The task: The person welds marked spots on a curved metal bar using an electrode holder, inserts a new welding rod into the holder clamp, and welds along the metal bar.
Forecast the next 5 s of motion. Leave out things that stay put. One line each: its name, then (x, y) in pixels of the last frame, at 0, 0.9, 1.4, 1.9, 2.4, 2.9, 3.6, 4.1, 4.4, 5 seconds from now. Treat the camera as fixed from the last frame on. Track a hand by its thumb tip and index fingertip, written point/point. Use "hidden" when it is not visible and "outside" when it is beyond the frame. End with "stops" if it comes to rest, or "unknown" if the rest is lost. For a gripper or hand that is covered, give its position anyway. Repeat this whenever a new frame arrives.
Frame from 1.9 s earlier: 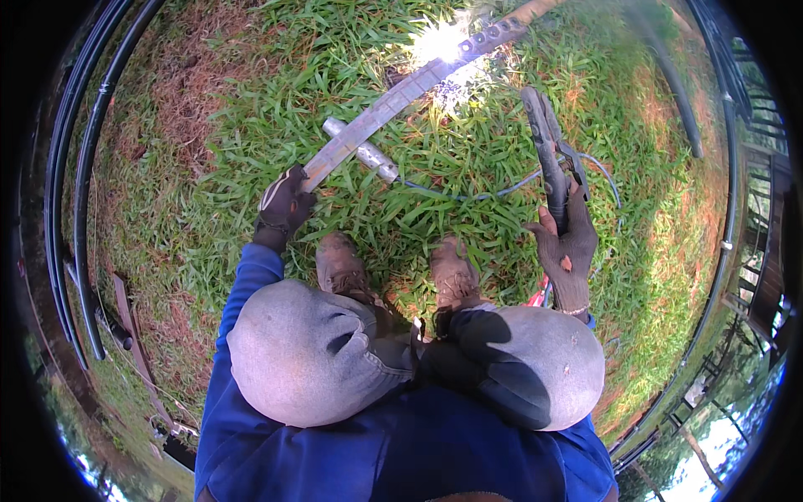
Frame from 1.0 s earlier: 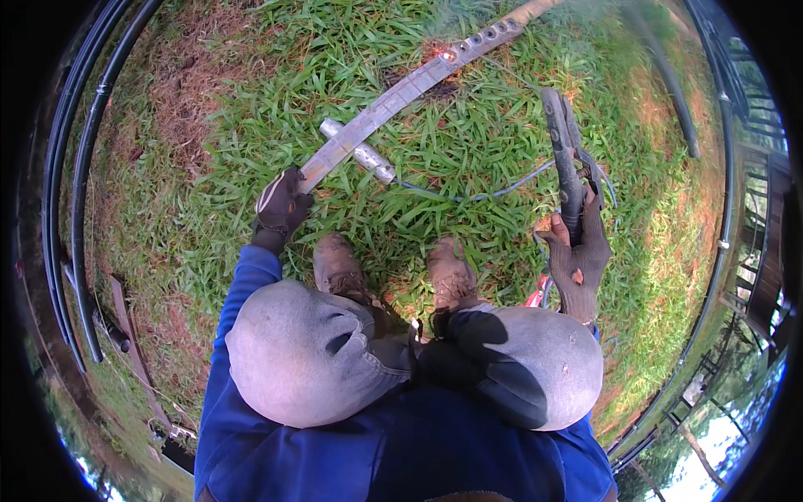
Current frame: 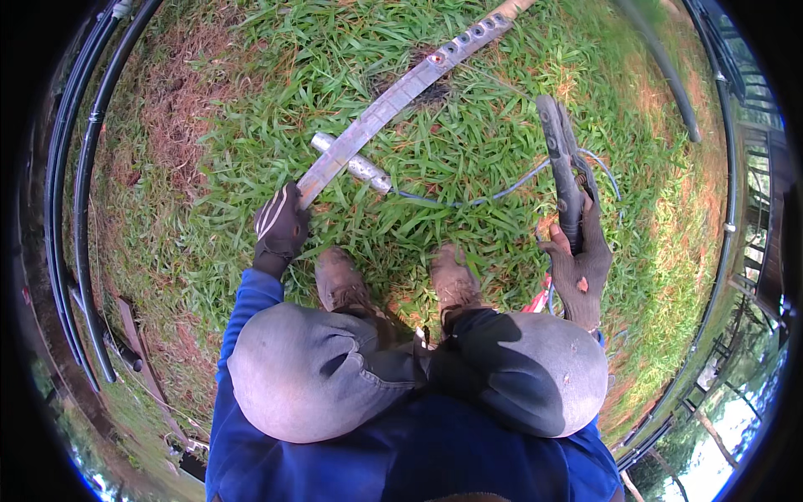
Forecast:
welding electrode holder: (563, 163) (545, 154) (544, 152) (542, 149) (555, 163) (544, 154) (544, 153) (543, 149) stops
right hand: (554, 225)/(579, 191) (535, 215)/(562, 178) (537, 213)/(559, 176) (536, 206)/(557, 170) (552, 221)/(577, 187) (541, 210)/(566, 173) (537, 211)/(566, 177) (541, 207)/(566, 171) (536, 208)/(562, 174) (537, 202)/(560, 168)

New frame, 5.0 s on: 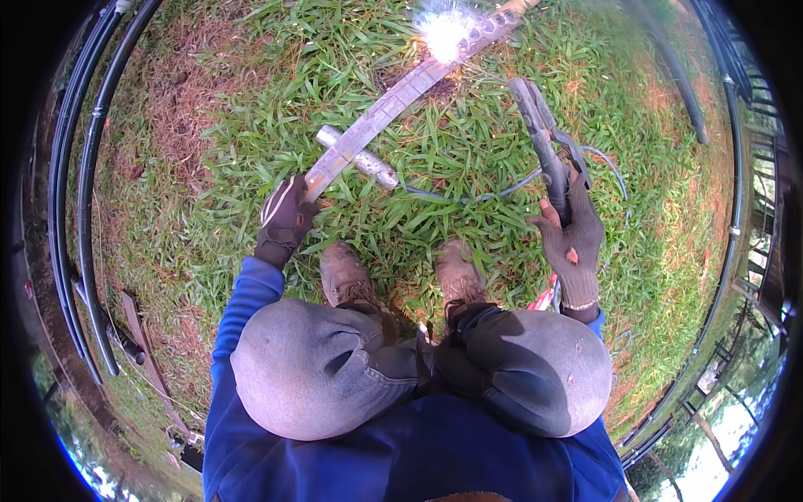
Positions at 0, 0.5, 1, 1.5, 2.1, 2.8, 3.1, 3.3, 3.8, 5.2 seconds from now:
welding electrode holder: (546, 144) (544, 143) (543, 137) (544, 136) (544, 134) (537, 131) stops
right hand: (544, 200)/(569, 166) (543, 200)/(569, 165) (545, 192)/(565, 153) (547, 191)/(568, 153) (547, 189)/(566, 150) (539, 184)/(561, 145) stops

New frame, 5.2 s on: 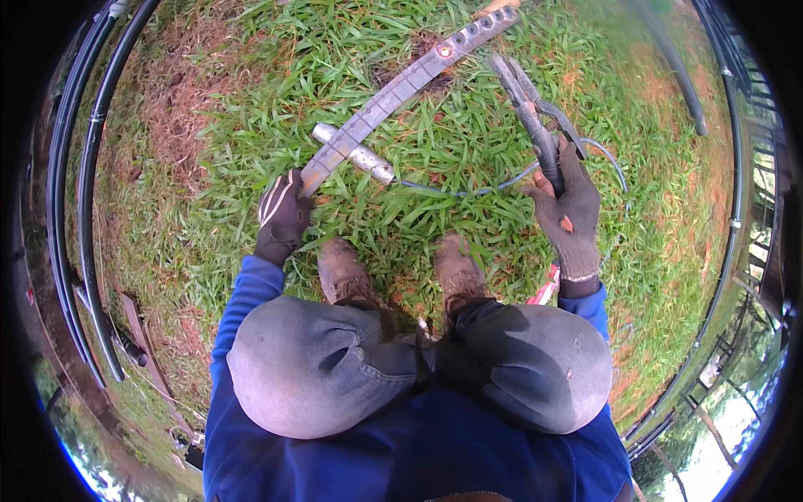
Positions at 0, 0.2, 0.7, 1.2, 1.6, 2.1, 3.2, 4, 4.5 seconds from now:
flat metal bar with holes: (397, 93) (396, 93) (395, 93) (396, 93) (396, 92) (396, 91) (398, 94) (372, 66) (388, 82)
welding electrode holder: (534, 120) (530, 121) (528, 120) (528, 119) (527, 118) (571, 129) (595, 180) stops
left hand: (305, 200)/(296, 175) (305, 201)/(296, 176) (305, 202)/(296, 178) (305, 201)/(296, 178) (304, 201)/(296, 178) (307, 200)/(300, 180) (338, 247)/(331, 236) (320, 245)/(308, 235) (321, 248)/(313, 232)
right hand: (536, 178)/(560, 134) (532, 176)/(555, 135) (531, 175)/(554, 135) (533, 170)/(553, 132) (529, 170)/(552, 128) (550, 183)/(580, 154) (572, 209)/(580, 192) (568, 211)/(573, 206) (570, 212)/(572, 208)

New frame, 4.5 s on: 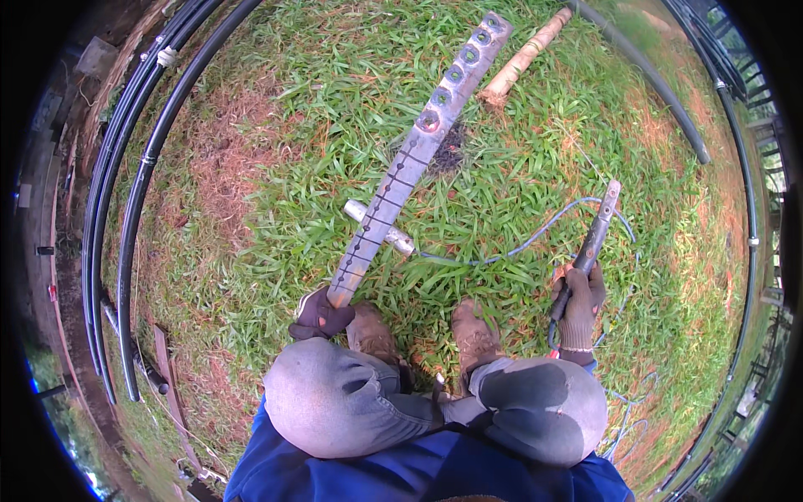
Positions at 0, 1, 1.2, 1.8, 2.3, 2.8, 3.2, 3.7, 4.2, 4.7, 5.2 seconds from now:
welding electrode holder: (593, 241) (588, 239) (575, 231) (531, 204) (520, 198) (510, 199) (509, 197) (509, 197) stops
left hand: (350, 309)/(343, 295) (354, 257)/(349, 245) (351, 251)/(344, 240) (341, 244)/(329, 223) (335, 243)/(321, 232) stops
right hand: (571, 268)/(574, 265) (564, 271)/(571, 266) (553, 275)/(565, 258) (524, 254)/(544, 224) (516, 244)/(536, 211) (510, 249)/(529, 214) (508, 246)/(527, 212) (504, 246)/(527, 211) stops

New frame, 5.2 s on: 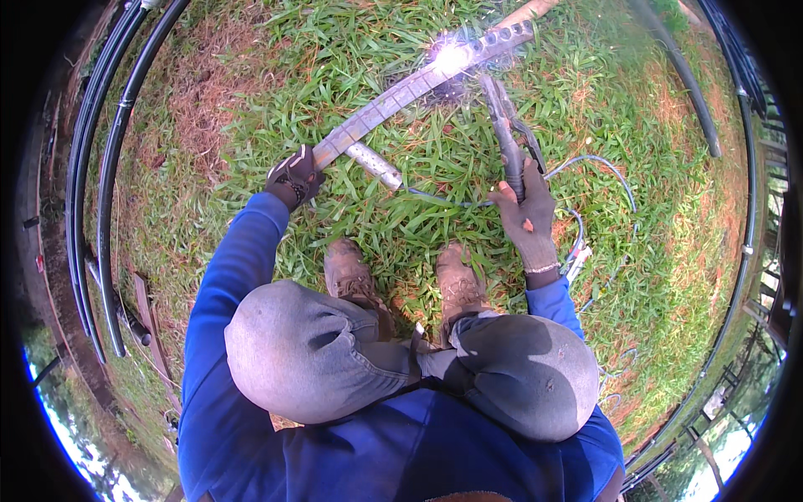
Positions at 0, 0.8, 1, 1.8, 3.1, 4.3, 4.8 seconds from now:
welding electrode holder: (507, 134) (503, 129) (505, 127) (503, 122) (502, 120) (499, 118) (496, 117)
right hand: (500, 186)/(524, 154) (503, 184)/(526, 148) (503, 179)/(523, 144) (498, 180)/(524, 141) (496, 174)/(520, 138) (497, 170)/(516, 132) (497, 168)/(518, 129)

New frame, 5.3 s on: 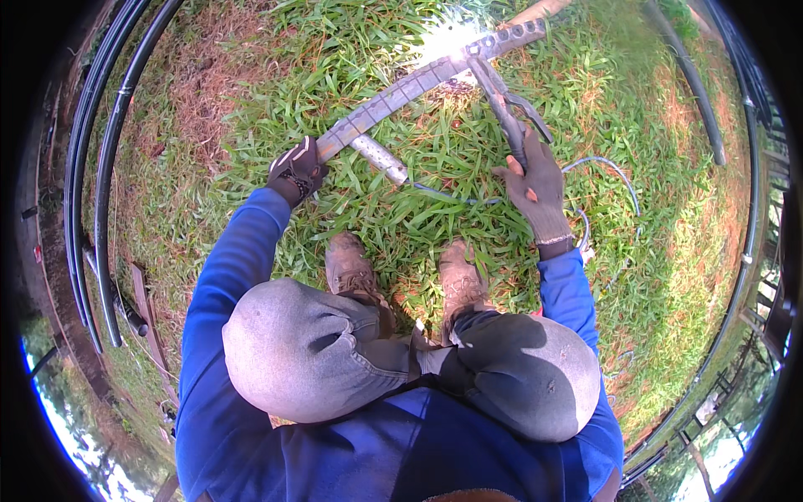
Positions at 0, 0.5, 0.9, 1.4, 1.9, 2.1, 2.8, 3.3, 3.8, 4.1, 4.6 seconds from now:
right hand: (505, 162)/(526, 125) (506, 160)/(526, 125) (501, 160)/(525, 123) (501, 156)/(521, 125) (501, 155)/(522, 121) (500, 154)/(521, 122) (497, 156)/(520, 119) (493, 150)/(514, 131) (490, 153)/(511, 123) (485, 153)/(509, 115) (486, 149)/(511, 131)

